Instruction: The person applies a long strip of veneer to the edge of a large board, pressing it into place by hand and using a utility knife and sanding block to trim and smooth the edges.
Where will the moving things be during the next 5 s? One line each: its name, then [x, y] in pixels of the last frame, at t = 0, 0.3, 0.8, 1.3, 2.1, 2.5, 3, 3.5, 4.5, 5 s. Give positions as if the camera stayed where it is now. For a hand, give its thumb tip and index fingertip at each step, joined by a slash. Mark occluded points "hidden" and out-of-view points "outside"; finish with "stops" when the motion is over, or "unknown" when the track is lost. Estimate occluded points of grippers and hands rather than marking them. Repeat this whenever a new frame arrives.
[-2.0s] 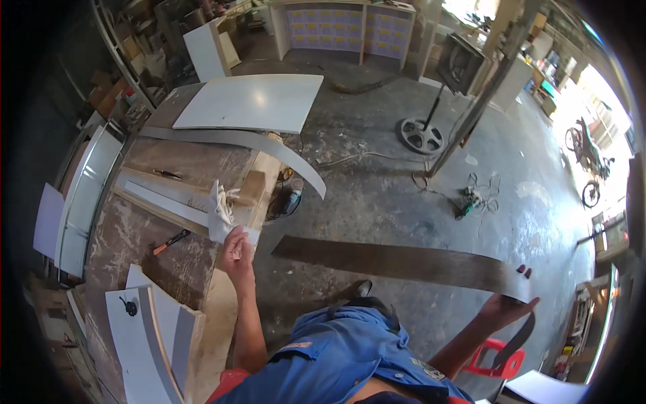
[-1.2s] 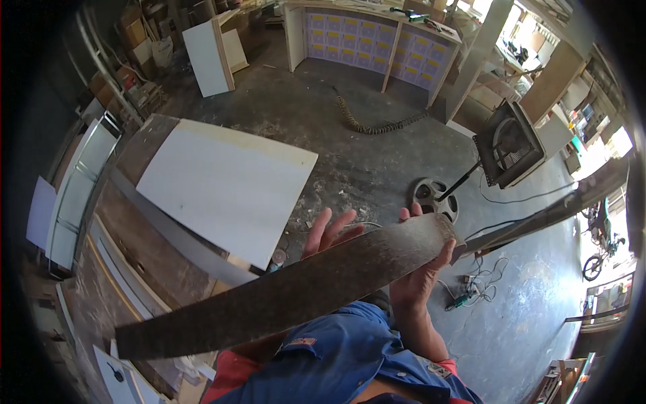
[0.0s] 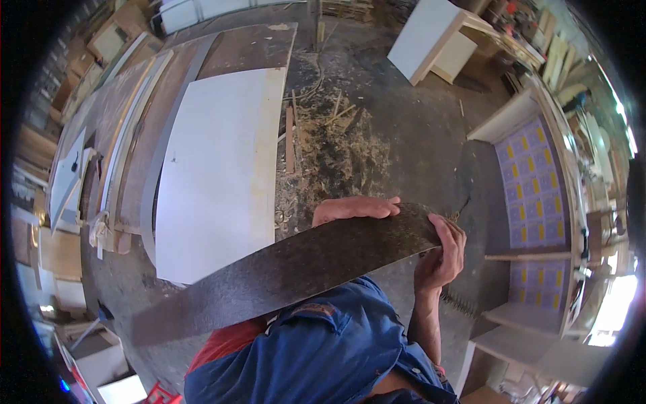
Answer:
long grey veneer strip with dark brown back: [328, 258] [320, 146] [311, 27] outside [305, 0] [291, 45] [315, 75] [262, 105] [270, 182] [263, 191]
left hand: [358, 248]/[385, 217] [337, 160]/[313, 133] [296, 178]/[297, 178] [300, 79]/[282, 71] [274, 58]/[269, 62] [251, 129]/[240, 139] [270, 243]/[268, 244] [234, 226]/[233, 229] [282, 294]/[281, 297] [275, 301]/[274, 299]
right hand: [434, 230]/[436, 213] [445, 121]/[434, 97] [394, 18]/[379, 9] outside outside [337, 13]/[328, 13] [339, 10]/[323, 7] outside [316, 59]/[268, 66] [302, 62]/[252, 74]

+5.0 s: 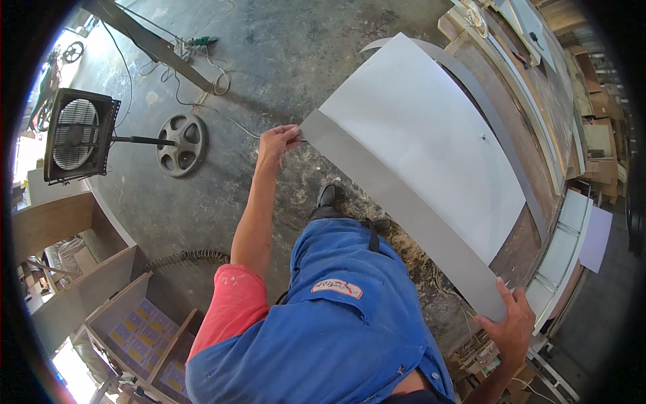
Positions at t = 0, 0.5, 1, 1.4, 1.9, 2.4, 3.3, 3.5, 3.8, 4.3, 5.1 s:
left hand: [296, 127]/[297, 126] [303, 141]/[301, 138] [302, 131]/[300, 123] [304, 130]/[301, 123] [305, 126]/[301, 121] [304, 126]/[301, 121] [305, 126]/[302, 121] [305, 125]/[301, 123] [303, 124]/[301, 122] [296, 131]/[296, 124] [296, 125]/[299, 122]

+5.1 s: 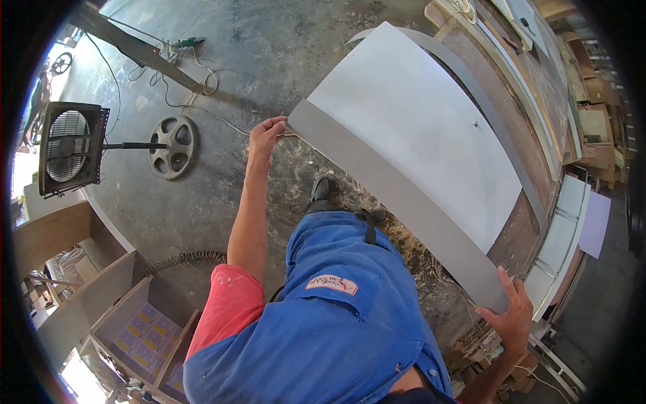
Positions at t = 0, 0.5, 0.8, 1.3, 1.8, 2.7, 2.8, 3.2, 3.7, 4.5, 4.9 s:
left hand: [282, 121]/[284, 118] [285, 124]/[284, 124] [286, 123]/[286, 121] [286, 123]/[286, 121] [287, 122]/[286, 122] [288, 125]/[278, 121] [288, 128]/[282, 128] [299, 135]/[298, 142] [298, 136]/[298, 142] [310, 140]/[295, 127] [304, 151]/[298, 114]
right hand: [480, 315]/[504, 267] [475, 311]/[495, 264] [475, 308]/[497, 262] [477, 304]/[498, 258] [477, 303]/[498, 256] stops

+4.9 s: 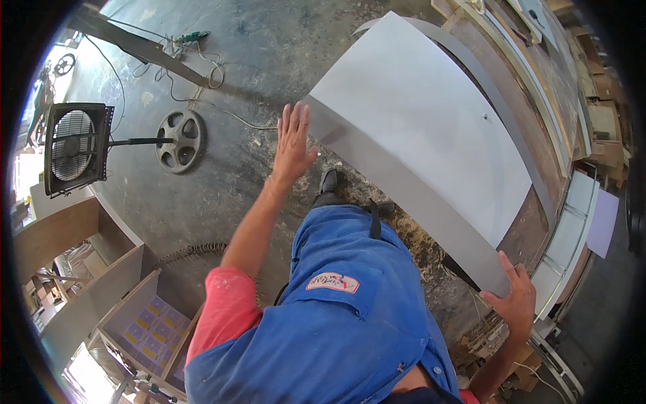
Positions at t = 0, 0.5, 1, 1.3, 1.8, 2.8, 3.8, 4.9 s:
long grey veneer strip with dark brown back: [409, 191] [410, 193] [410, 192] [409, 190] [409, 191] [408, 192] [410, 192] [453, 218]
left hand: [309, 144]/[301, 107] [314, 141]/[338, 120] [314, 141]/[338, 119] [295, 128]/[307, 101] [289, 128]/[299, 103] [336, 156]/[365, 136] [350, 173]/[385, 146] [462, 261]/[510, 233]
right hand: [485, 296]/[505, 251] [482, 293]/[501, 248] [482, 290]/[500, 245] [483, 291]/[500, 247] [484, 291]/[501, 246] [480, 283]/[495, 240] [477, 283]/[493, 240] [494, 281]/[519, 244]

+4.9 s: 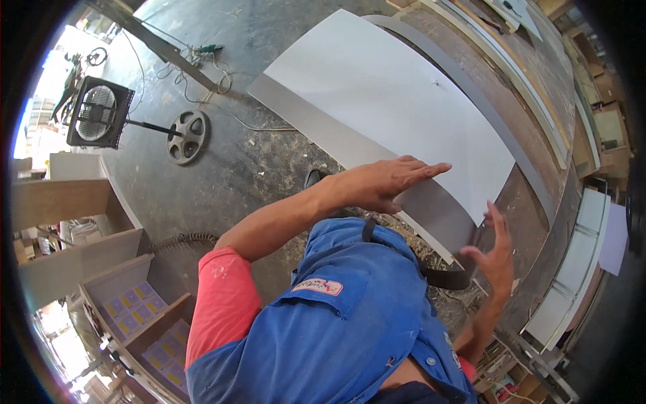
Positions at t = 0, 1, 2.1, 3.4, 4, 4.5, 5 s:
long grey veneer strip with dark brown back: [389, 167] [387, 187] [384, 181] [394, 194] [416, 211] [419, 215] [421, 217]
left hand: [397, 209]/[450, 162] [297, 143]/[321, 114] [312, 145]/[336, 133] [352, 182]/[378, 167] [361, 181]/[388, 166] [375, 196]/[402, 180] [406, 225]/[436, 213]
right hand: [457, 253]/[488, 203] [477, 313]/[506, 272] [475, 301]/[499, 264] [467, 289]/[489, 260] [456, 274]/[476, 248] [454, 272]/[473, 246] [453, 270]/[471, 245]

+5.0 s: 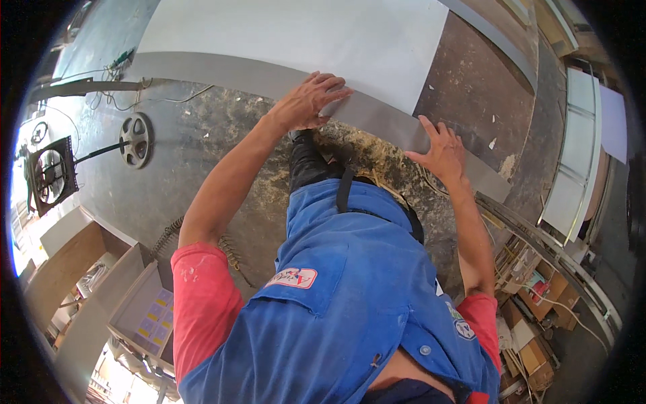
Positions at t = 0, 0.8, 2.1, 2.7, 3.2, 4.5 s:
long grey veneer strip with dark brown back: [338, 101] [338, 101] [335, 100] [305, 94] [285, 86] [293, 91]
left hand: [325, 118]/[353, 89] [372, 137]/[403, 114] [382, 140]/[412, 111] [332, 123]/[333, 90] [290, 98]/[279, 68] [229, 91]/[220, 59]
right hand: [410, 154]/[423, 117] [406, 152]/[420, 117] [394, 147]/[413, 116] [397, 144]/[410, 115] [356, 135]/[373, 105] [269, 109]/[295, 81]

